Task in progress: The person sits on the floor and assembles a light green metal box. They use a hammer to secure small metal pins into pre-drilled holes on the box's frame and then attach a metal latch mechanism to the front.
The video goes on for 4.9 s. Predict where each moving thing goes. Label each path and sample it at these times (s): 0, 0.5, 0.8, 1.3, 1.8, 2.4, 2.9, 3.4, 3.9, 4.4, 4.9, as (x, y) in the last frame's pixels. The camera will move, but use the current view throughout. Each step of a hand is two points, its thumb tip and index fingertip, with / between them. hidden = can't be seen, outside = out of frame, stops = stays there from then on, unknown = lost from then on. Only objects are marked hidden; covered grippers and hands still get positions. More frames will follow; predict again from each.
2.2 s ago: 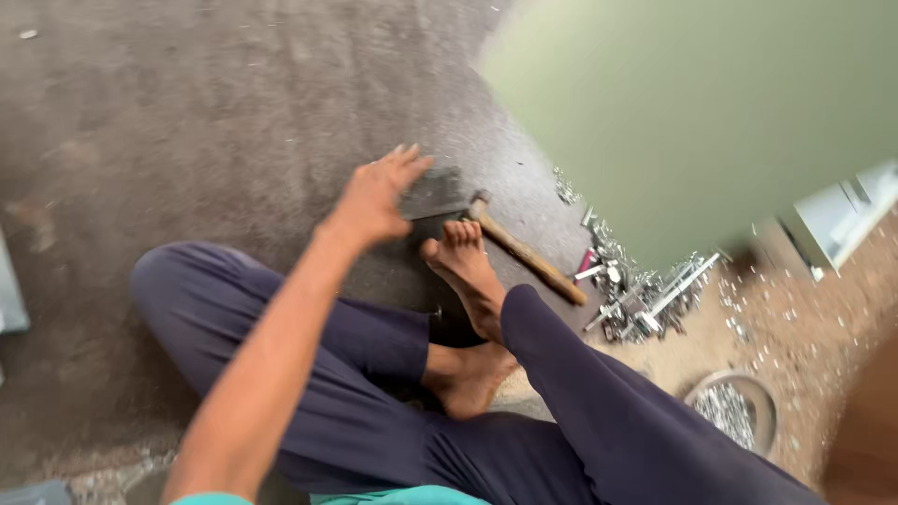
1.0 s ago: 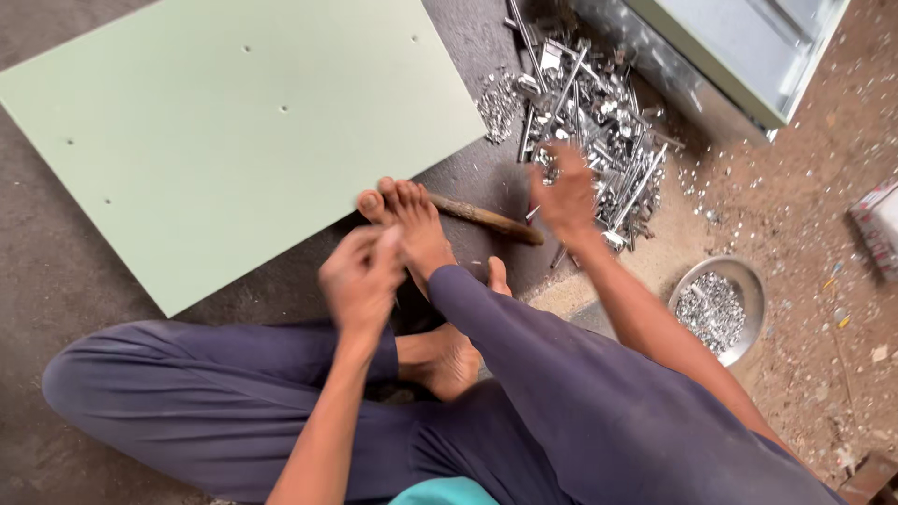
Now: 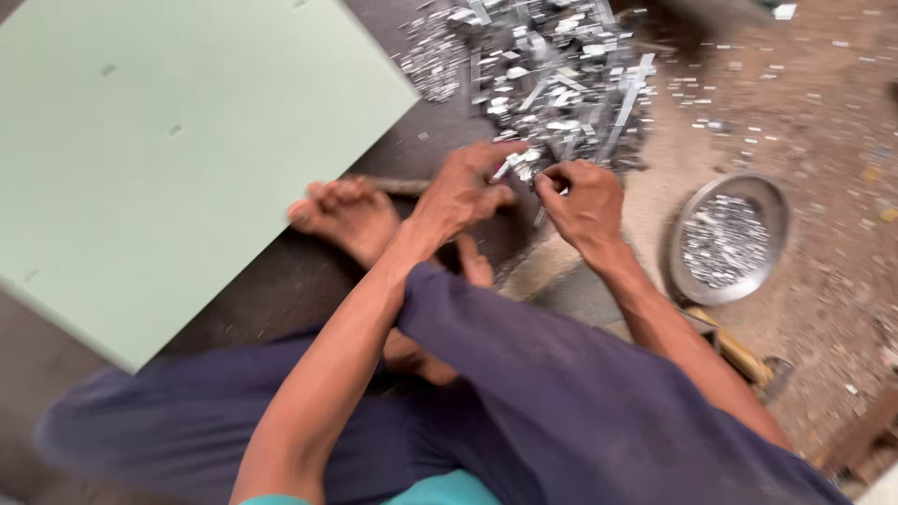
wooden-handled hammer: (407, 188) (404, 223) (483, 203) (491, 233) (433, 222) stops
metal latch bolt with hasp: hidden hidden hidden hidden hidden hidden outside (223, 95) (260, 116) (288, 250) (250, 156)
small metal guide bracket: hidden hidden hidden hidden hidden hidden (171, 163) (124, 208) (200, 196) (296, 276) (236, 189)
small metal guide bracket: hidden hidden hidden hidden hidden hidden (171, 193) (171, 193) (183, 182) (194, 173) (238, 132)
left hand: (504, 186)/(512, 151) (391, 185)/(391, 171) (420, 146)/(429, 150) (431, 158)/(431, 143) (470, 168)/(467, 164) (234, 143)/(209, 110) (170, 193)/(141, 162) (113, 213)/(106, 189) (192, 183)/(193, 165) (169, 166)/(187, 165) (140, 152)/(118, 139)
right hand: (541, 175)/(543, 174) (476, 238)/(477, 211) (524, 241)/(526, 224) (524, 265)/(533, 249) (531, 161)/(537, 151) outside outside (242, 137)/(242, 130) (289, 150)/(284, 149) (314, 230)/(321, 241) (283, 165)/(276, 172)

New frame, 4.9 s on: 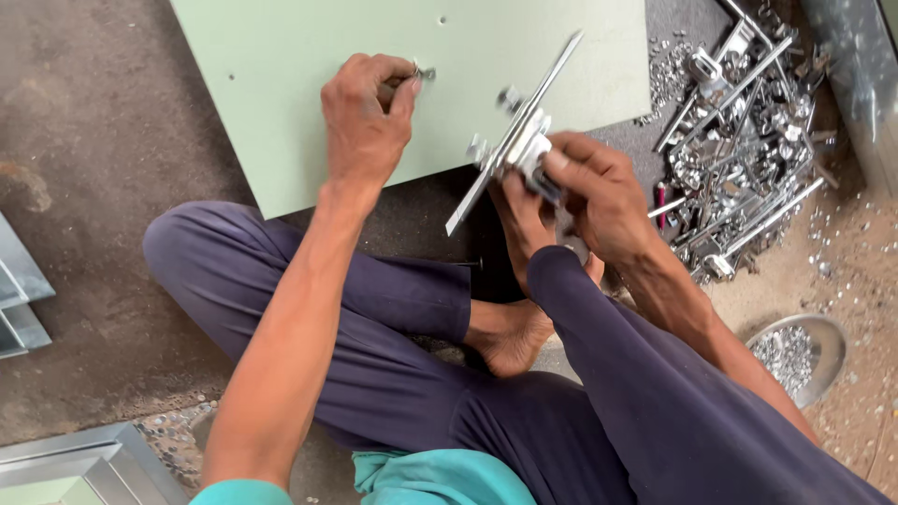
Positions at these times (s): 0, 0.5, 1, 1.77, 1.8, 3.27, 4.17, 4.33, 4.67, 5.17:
metal latch bolt with hasp: (519, 133) (473, 103) (448, 111) (451, 112) (453, 114) (455, 127) (454, 109) (454, 110) (456, 107) (456, 117)
pink marker pen: (661, 205) (661, 205) (661, 205) hidden hidden (623, 128) (461, 141) (460, 143) (439, 146) (464, 48)
small metal guide bracket: (487, 154) (444, 107) (448, 141) (451, 135) (452, 137) (450, 148) (447, 136) stops
small metal guide bracket: (521, 108) (494, 78) (442, 88) (443, 82) (444, 84) (434, 58) hidden hidden hidden (440, 49)
left hand: (425, 78)/(416, 57) (465, 184)/(459, 180) (430, 153)/(433, 133) (437, 146)/(436, 131) (437, 146)/(436, 129) (454, 124)/(412, 57) (451, 113)/(406, 105) (453, 113)/(407, 106) (455, 112)/(411, 96) (458, 116)/(412, 66)
right hand: (550, 159)/(526, 157) (498, 136)/(476, 121) (480, 124)/(474, 99) (489, 131)/(470, 97) (489, 132)/(471, 98) (640, 126)/(635, 118) (462, 145)/(456, 130) (460, 146)/(454, 131) (438, 148)/(429, 134) (460, 55)/(456, 42)

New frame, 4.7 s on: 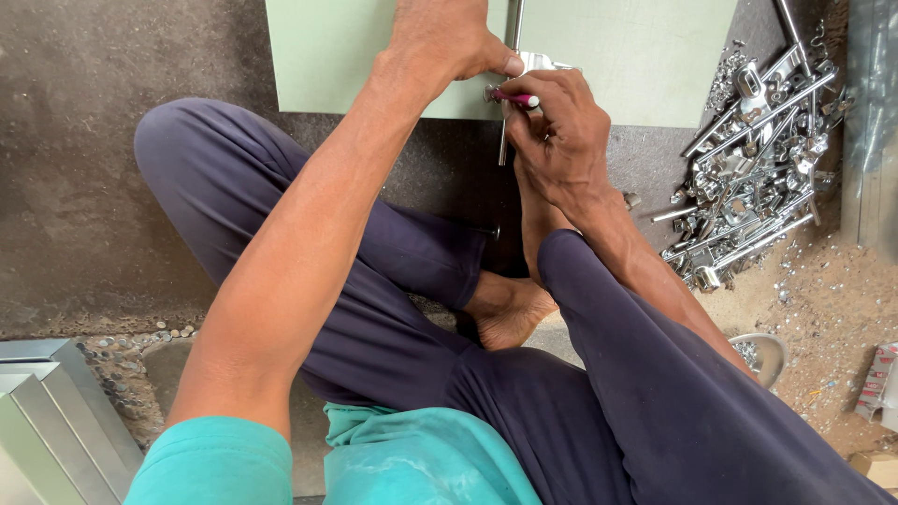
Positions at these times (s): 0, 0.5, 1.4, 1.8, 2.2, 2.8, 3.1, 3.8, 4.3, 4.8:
metal latch bolt with hasp: (518, 65) (516, 75) (512, 78) (510, 72) (508, 72) (507, 77) (503, 77) (505, 76) (520, 11) (499, 160)
pink marker pen: (516, 98) outside outside (602, 85) (530, 101) (581, 94) (576, 94) (617, 136) (629, 143) (640, 150)
small metal guide bracket: (498, 94) (505, 99) (507, 102) (499, 98) (500, 102) hidden hidden (505, 98) (496, 135) (488, 170)
small metal guide bracket: hidden outside outside outside outside hidden hidden outside (523, 20) hidden
left hand: (516, 69)/(473, 40) (520, 75)/(484, 6) (491, 58)/outside (505, 71)/outside (481, 4)/(480, 18) (538, 97)/(550, 64) (544, 94)/(545, 67) (548, 98)/(529, 7) (480, 62)/(498, 1) (475, 142)/(473, 124)
right hand: (508, 101)/(506, 83) (570, 2)/outside outside (609, 83)/(592, 92) (556, 107)/(547, 86) (575, 103)/(577, 85) (574, 97)/(575, 82) (601, 141)/(609, 136) (571, 94)/(584, 81) (674, 140)/(661, 151)

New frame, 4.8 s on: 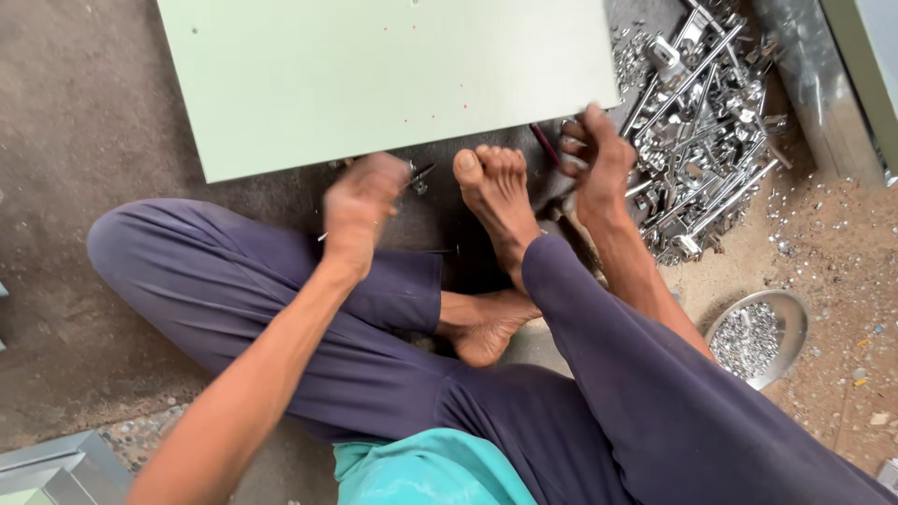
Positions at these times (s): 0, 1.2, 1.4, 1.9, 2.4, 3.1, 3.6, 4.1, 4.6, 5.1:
light green metal box: (393, 67) (418, 78) stops
wooden-handled hammer: (578, 231) (584, 236) (592, 223) (570, 164) (674, 156) (681, 158) (575, 149) (699, 149) (613, 130) (787, 175)
steel punch: hidden (368, 157) (404, 77) (426, 83) (423, 81) (471, 78) (434, 57) (500, 65) (502, 54) (505, 72)
left hand: (386, 165)/(387, 148) (399, 172)/(401, 166) (419, 91)/(418, 80) (436, 97)/(423, 65) (431, 100)/(427, 80) (467, 95)/(468, 62) (466, 69)/(472, 68) (496, 71)/(502, 49) (497, 65)/(501, 58) (508, 93)/(506, 68)
right hand: (587, 114)/(580, 127) (596, 275)/(613, 260) (605, 272)/(613, 254) (606, 238)/(604, 204) (619, 219)/(613, 205) (637, 224)/(639, 219) (602, 216)/(601, 199) (516, 174)/(522, 160) (581, 187)/(583, 168) (701, 236)/(690, 208)

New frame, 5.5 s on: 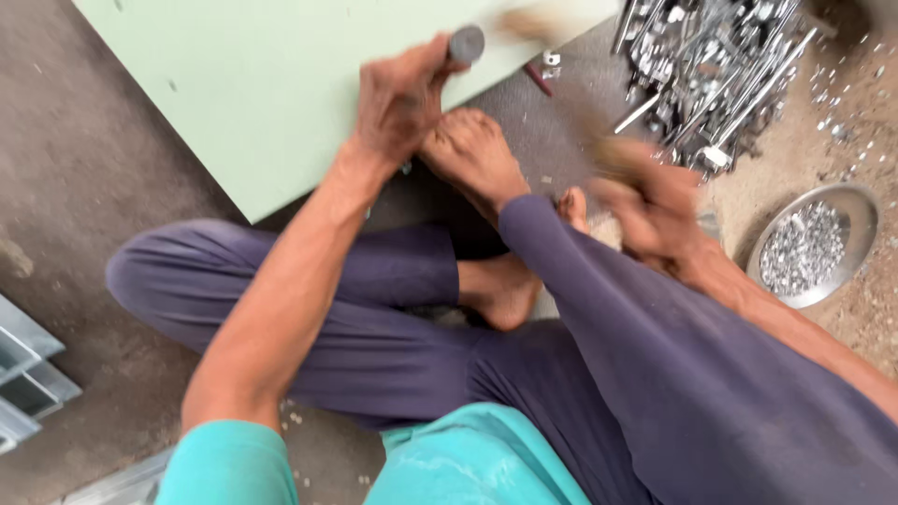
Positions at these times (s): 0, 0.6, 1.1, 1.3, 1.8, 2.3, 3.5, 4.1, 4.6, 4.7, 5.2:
wooden-handled hammer: (572, 101) outside (460, 49) (549, 20) (462, 49) (664, 12) (563, 178) stops
metal latch bolt with hasp: hidden (360, 205) (360, 205) (360, 205) (360, 205) (360, 205) (360, 205) (360, 205) (379, 206) (386, 201) (366, 204)
steel punch: (463, 48) (113, 170) outside outside (355, 13) outside (342, 183) hidden hidden hidden hidden
left hand: (445, 58)/(443, 50) (144, 143)/(143, 124) (332, 17)/(330, 3) (349, 23)/(342, 3) (349, 17)/(347, 5) (394, 8)/outside (378, 198)/(348, 166) (373, 258)/(370, 222) (378, 234)/(365, 200) (368, 231)/(358, 200) (303, 231)/(292, 229)
right hand: (608, 183)/(605, 163) (574, 64)/(594, 69) (504, 133)/(511, 133) (551, 113)/(549, 117) (535, 134)/(539, 132) (598, 102)/(591, 90) (543, 109)/(533, 79) (622, 28)/(627, 41) (590, 54)/(592, 45) (590, 53)/(591, 46) (598, 63)/(600, 56)

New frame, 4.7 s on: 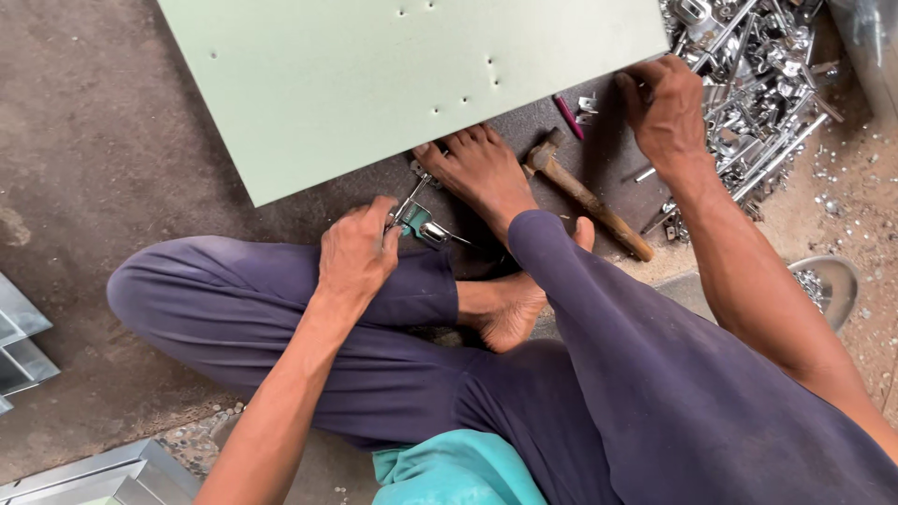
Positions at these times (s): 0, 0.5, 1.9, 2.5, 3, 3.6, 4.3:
light green metal box: (400, 67) (383, 72) (418, 62) (401, 35) outside (429, 19) (429, 19)
metal latch bolt with hasp: (408, 206) (382, 206) stops
small metal latch staple: (586, 108) (586, 108) (586, 108) (586, 108) (586, 108) (584, 130) (516, 134)
left hand: (390, 235)/(383, 203) (331, 231)/(319, 228) (537, 156)/(553, 117) (516, 65)/(552, 71) outside (567, 150)/(557, 124) (515, 156)/(513, 137)
right hand: (622, 79)/(624, 72) (630, 90)/(632, 83) (638, 123)/(636, 118) (642, 101)/(643, 96) outside (595, 128)/(591, 117) (534, 159)/(533, 151)

